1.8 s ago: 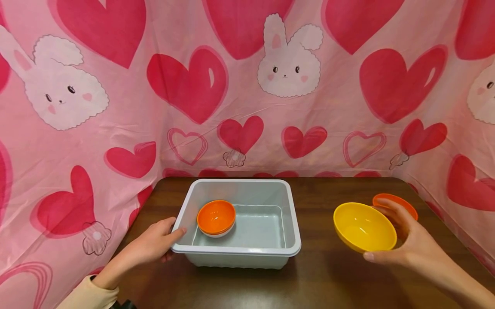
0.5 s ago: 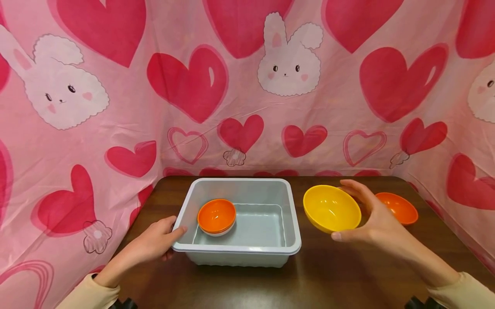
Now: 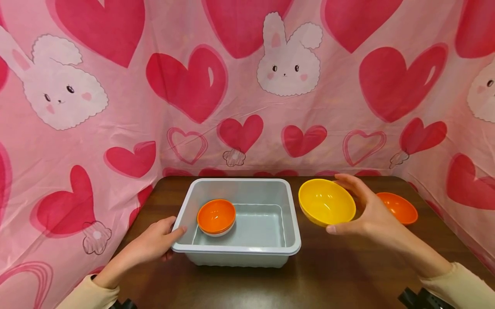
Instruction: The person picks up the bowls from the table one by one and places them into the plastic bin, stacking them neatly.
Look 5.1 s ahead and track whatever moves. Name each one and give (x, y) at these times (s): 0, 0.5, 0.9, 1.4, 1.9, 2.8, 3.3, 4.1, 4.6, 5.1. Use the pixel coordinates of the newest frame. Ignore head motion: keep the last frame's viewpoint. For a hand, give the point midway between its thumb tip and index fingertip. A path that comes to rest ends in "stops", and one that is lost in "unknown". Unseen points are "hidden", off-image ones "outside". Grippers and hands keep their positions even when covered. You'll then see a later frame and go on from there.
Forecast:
yellow bowl: (326, 203) (323, 198) (317, 195) (304, 191) (287, 186) (264, 187) (251, 187) (236, 189) (227, 185) (221, 188)
right hand: (334, 201) (330, 196) (323, 192) (310, 189) (292, 183) (268, 184) (254, 184) (238, 184) (229, 181) (222, 184)

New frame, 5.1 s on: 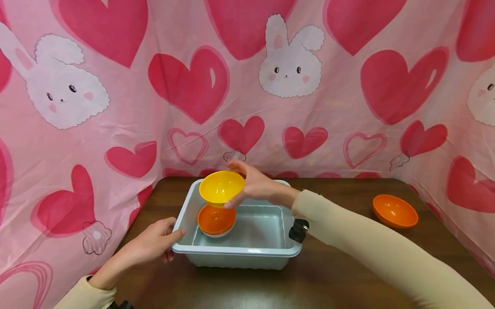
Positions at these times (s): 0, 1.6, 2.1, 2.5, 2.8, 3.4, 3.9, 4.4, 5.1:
yellow bowl: (222, 189) (214, 207) (215, 210) (214, 210) (214, 211) (214, 212) (213, 214) stops
right hand: (224, 184) (216, 204) (217, 208) (216, 209) (216, 210) (216, 212) (216, 214) stops

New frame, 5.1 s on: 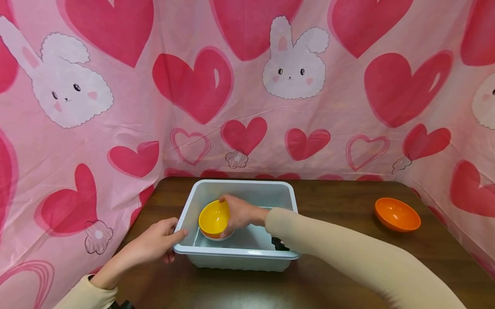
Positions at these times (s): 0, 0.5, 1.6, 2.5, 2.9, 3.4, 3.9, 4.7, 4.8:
right hand: (218, 218) (220, 215) (226, 211) (233, 211) (245, 215) (260, 220) (277, 221) (298, 218) (301, 218)

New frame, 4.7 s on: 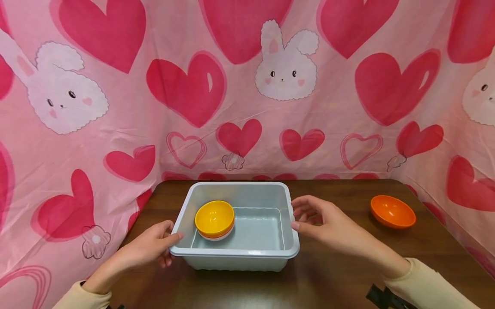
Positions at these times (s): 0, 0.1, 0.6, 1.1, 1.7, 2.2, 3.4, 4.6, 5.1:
right hand: (292, 217) (294, 217) (301, 216) (313, 215) (328, 214) (343, 211) (389, 201) (402, 210) (400, 212)

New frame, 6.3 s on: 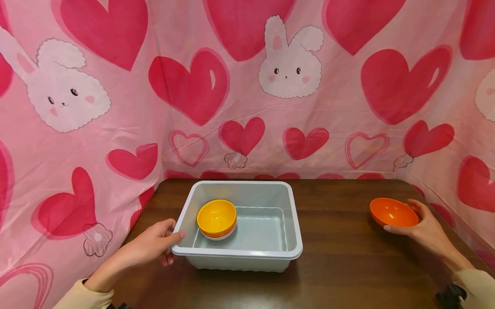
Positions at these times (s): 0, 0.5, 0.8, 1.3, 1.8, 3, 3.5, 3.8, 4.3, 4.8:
orange bowl: (394, 215) (392, 216) (393, 218) (389, 220) (389, 220) (381, 219) (373, 218) (366, 215) (357, 213) (343, 211)
right hand: (405, 212) (402, 214) (402, 214) (397, 217) (397, 219) (389, 218) (381, 217) (374, 214) (365, 213) (351, 209)

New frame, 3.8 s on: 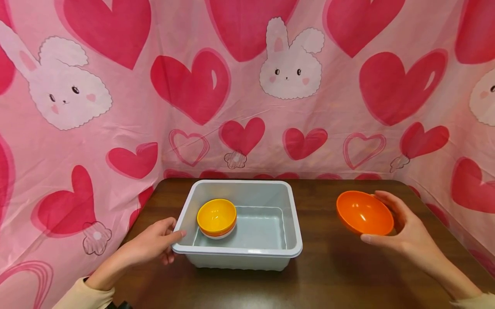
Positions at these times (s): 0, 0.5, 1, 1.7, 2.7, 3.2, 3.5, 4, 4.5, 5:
orange bowl: (365, 215) (356, 212) (343, 210) (329, 205) (306, 197) (292, 192) (284, 190) (271, 189) (261, 189) (251, 190)
right hand: (373, 214) (363, 212) (350, 209) (336, 204) (313, 195) (297, 189) (289, 187) (276, 187) (265, 186) (254, 186)

